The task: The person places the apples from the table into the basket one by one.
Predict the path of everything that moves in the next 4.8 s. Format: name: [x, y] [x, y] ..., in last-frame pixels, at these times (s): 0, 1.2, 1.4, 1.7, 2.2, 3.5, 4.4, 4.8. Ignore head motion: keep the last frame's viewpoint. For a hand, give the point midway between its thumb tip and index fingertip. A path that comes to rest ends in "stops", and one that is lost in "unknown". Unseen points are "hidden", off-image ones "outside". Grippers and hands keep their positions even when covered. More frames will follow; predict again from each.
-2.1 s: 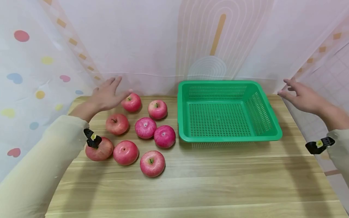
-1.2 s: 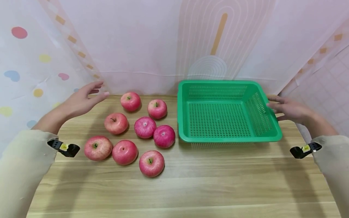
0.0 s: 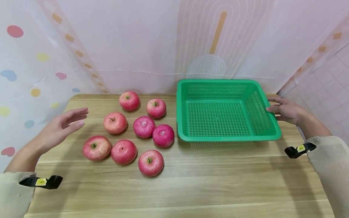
red-yellow apple with stem: [97, 148] [97, 148] [97, 148] [97, 148] [97, 148] [91, 142] [92, 122] [102, 112]
left hand: [80, 116] [92, 142] [95, 142] [96, 143] [98, 144] [92, 137] [94, 119] [104, 109]

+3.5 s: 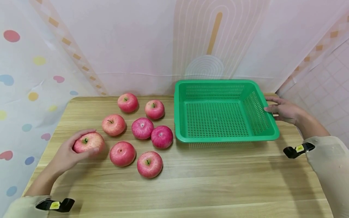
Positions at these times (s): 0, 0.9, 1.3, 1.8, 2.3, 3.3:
red-yellow apple with stem: [89, 144] [90, 124] [100, 114] [112, 102] [129, 93] [178, 75]
left hand: [90, 139] [92, 121] [102, 111] [115, 100] [132, 90] [179, 71]

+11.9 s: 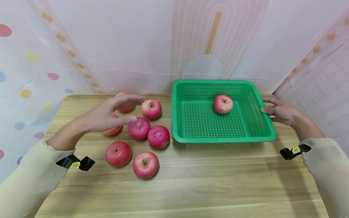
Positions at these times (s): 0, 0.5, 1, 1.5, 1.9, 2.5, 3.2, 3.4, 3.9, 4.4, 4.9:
left hand: [134, 110] [116, 123] [102, 137] [106, 145] [113, 147] [115, 148] [117, 149] [118, 149] [118, 150] [117, 150] [116, 148]

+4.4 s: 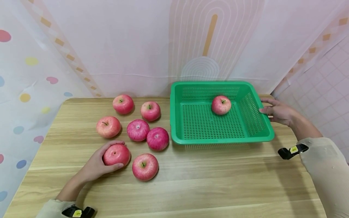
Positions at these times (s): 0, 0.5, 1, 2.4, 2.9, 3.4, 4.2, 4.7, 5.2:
pinkish-red apple: [117, 156] [115, 155] [113, 152] [115, 138] [117, 130] [122, 125] [139, 114] [151, 106] [165, 98]
left hand: [116, 152] [115, 151] [114, 149] [116, 136] [119, 129] [124, 124] [140, 112] [152, 104] [165, 95]

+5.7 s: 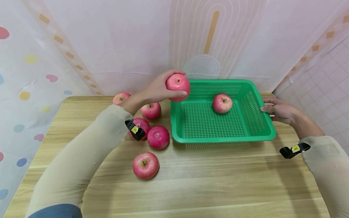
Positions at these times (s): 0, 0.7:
pinkish-red apple: [178, 87] [191, 84]
left hand: [177, 84] [189, 81]

